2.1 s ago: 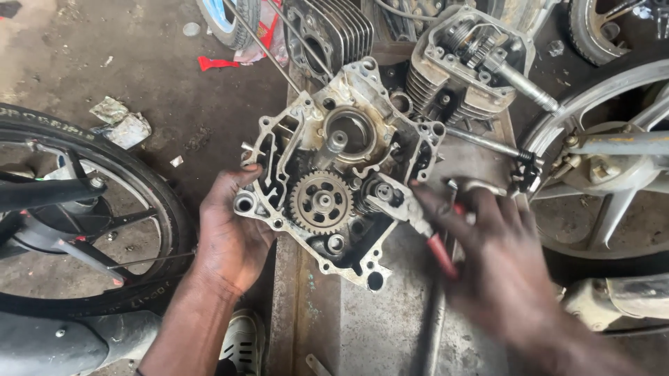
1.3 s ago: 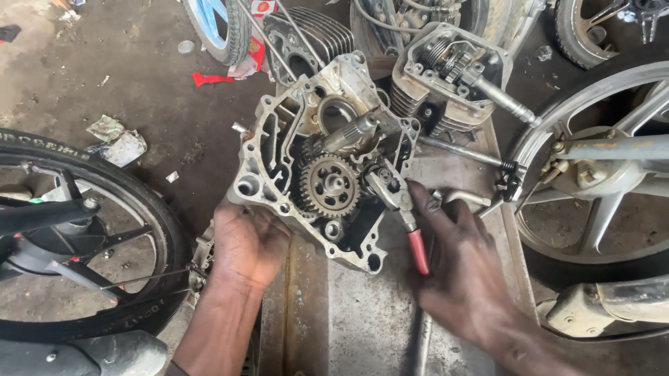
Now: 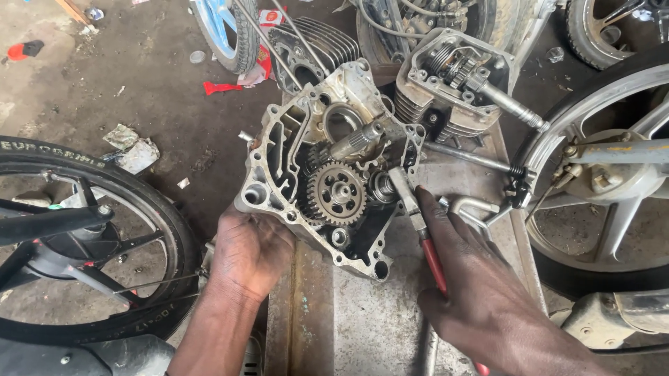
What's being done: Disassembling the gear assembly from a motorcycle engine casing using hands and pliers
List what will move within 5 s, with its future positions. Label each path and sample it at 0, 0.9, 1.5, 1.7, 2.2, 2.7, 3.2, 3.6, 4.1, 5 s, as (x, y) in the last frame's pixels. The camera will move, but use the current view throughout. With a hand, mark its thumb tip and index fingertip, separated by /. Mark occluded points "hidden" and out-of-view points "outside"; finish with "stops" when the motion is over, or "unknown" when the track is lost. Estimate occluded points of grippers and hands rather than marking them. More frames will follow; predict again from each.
silver engine casing with gears: (332, 172) (337, 171) (336, 176) (334, 172) (343, 175) stops
red-handled pliers: (423, 232) (422, 219) (400, 242) (408, 233) (464, 213) (430, 207) (461, 181) (473, 167) (472, 162) (453, 160)
left hand: (273, 198)/(267, 184) (276, 199)/(271, 189) (273, 197)/(276, 185) (274, 198)/(279, 182) (266, 179)/(286, 183) (271, 182)/(287, 176) (268, 174)/(299, 174) (275, 179)/(302, 174) (291, 185)/(309, 179) (286, 182)/(315, 204)
right hand: (432, 301)/(424, 184) (427, 270)/(408, 178) (411, 273)/(380, 207) (421, 281)/(397, 202) (426, 206)/(433, 202) (391, 207)/(401, 165) (412, 157)/(418, 122) (417, 149)/(425, 129) (408, 135)/(458, 175) (397, 142)/(406, 153)

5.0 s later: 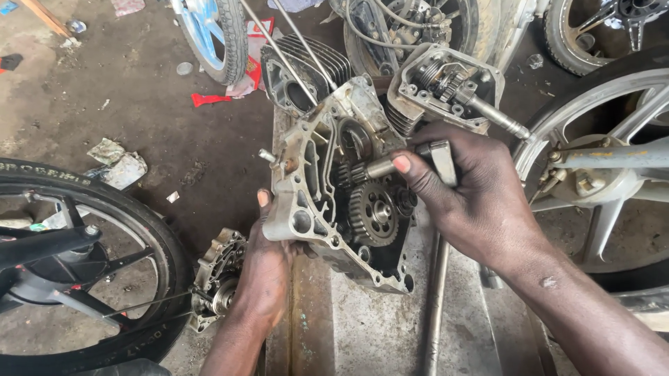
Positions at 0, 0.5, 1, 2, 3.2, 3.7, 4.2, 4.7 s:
silver engine casing with gears: (343, 190) (342, 185) (334, 183) (326, 191) (318, 191) stops
red-handled pliers: (447, 178) (508, 209) (467, 222) (442, 210) (423, 211) (411, 238) (418, 216) (418, 218)
left hand: (282, 200)/(311, 221) (266, 211)/(284, 199) (239, 200)/(272, 186) (235, 198)/(256, 188) (230, 204)/(254, 193) stops
right hand: (393, 162)/(402, 171) (479, 167)/(478, 160) (475, 253)/(452, 222) (485, 254)/(445, 221) (430, 244)/(441, 229) (417, 288)/(421, 275) (434, 253)/(431, 234) (436, 252)/(412, 198)

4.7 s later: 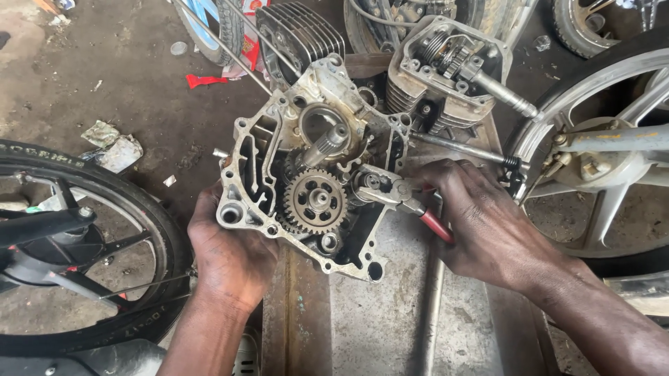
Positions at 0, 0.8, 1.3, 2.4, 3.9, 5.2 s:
silver engine casing with gears: (316, 172) (316, 169) (323, 170) (337, 184) stops
red-handled pliers: (420, 201) (395, 233) (431, 219) (455, 188) (455, 178) (470, 195)
left hand: (222, 187)/(247, 176) (223, 186)/(251, 176) (228, 188)/(255, 175) (243, 200)/(264, 185) (255, 194)/(277, 181) (250, 197)/(282, 187)
right hand: (438, 236)/(414, 179) (395, 261)/(383, 173) (439, 254)/(425, 176) (405, 190)/(403, 154) (398, 176)/(423, 176) (410, 174)/(417, 139)

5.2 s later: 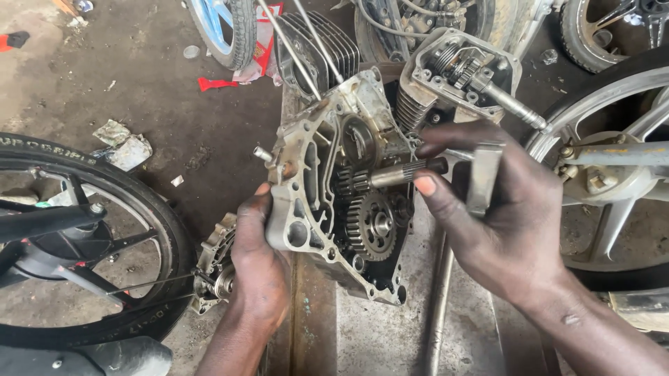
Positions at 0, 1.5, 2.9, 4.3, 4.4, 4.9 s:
red-handled pliers: (479, 201) (468, 196) (466, 208) (462, 200) (470, 191) (473, 195)
left hand: (261, 197)/(292, 188) (271, 194)/(293, 209) (272, 190)/(287, 212) (259, 193)/(280, 206) (263, 200)/(295, 209) (273, 197)/(314, 200)
right hand: (421, 179)/(428, 145) (417, 170)/(446, 195) (409, 194)/(412, 160) (408, 191)/(409, 163) (414, 186)/(416, 166) (420, 177)/(429, 177)

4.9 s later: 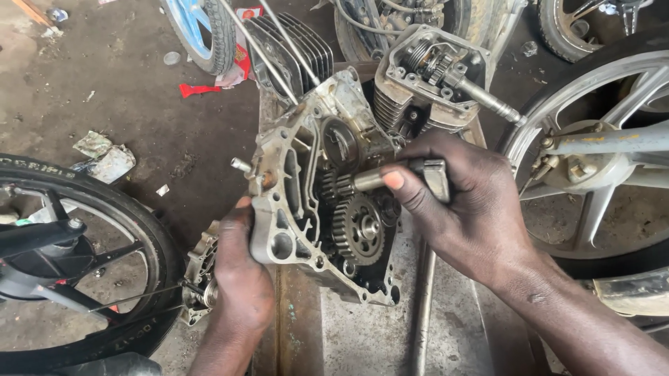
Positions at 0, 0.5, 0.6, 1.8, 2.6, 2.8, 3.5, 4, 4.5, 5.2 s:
red-handled pliers: (440, 193) (440, 195) (442, 192) (442, 195) (420, 255) (416, 259) (409, 262) (418, 248) (409, 271) (390, 265)
left hand: (244, 205)/(288, 205) (245, 203)/(280, 206) (259, 201)/(280, 224) (245, 206)/(276, 217) (249, 200)/(289, 197) (242, 209)/(266, 227) (241, 204)/(268, 221) (235, 207)/(270, 219) (236, 207)/(266, 216) (243, 204)/(269, 220)
right hand: (386, 177)/(398, 177) (385, 184)/(392, 170) (387, 169)/(408, 188) (383, 182)/(392, 174) (362, 243)/(358, 216) (360, 247)/(354, 220) (360, 249)/(353, 222) (379, 272)/(354, 200) (359, 286)/(356, 249) (366, 272)/(356, 252)

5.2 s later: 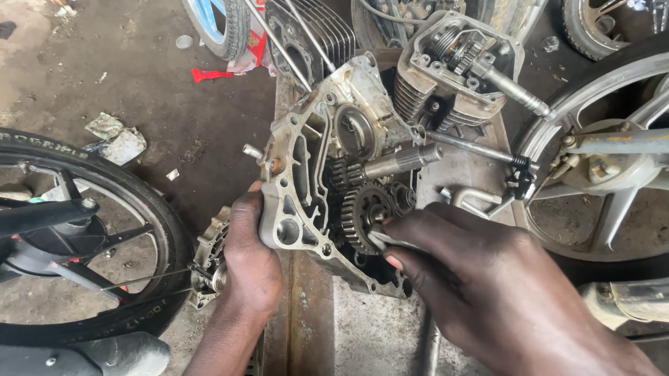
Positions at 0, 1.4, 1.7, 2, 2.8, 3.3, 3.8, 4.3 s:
red-handled pliers: (418, 254) (434, 298) (440, 293) (458, 269) (435, 243) (427, 248) (455, 275) (433, 300)
right hand: (393, 260)/(383, 240) (393, 240)/(415, 260) (398, 233)/(425, 257) (432, 189)/(438, 213) (410, 210)/(410, 217) (405, 213)/(406, 221) (409, 244)/(411, 223) (383, 267)/(414, 254)

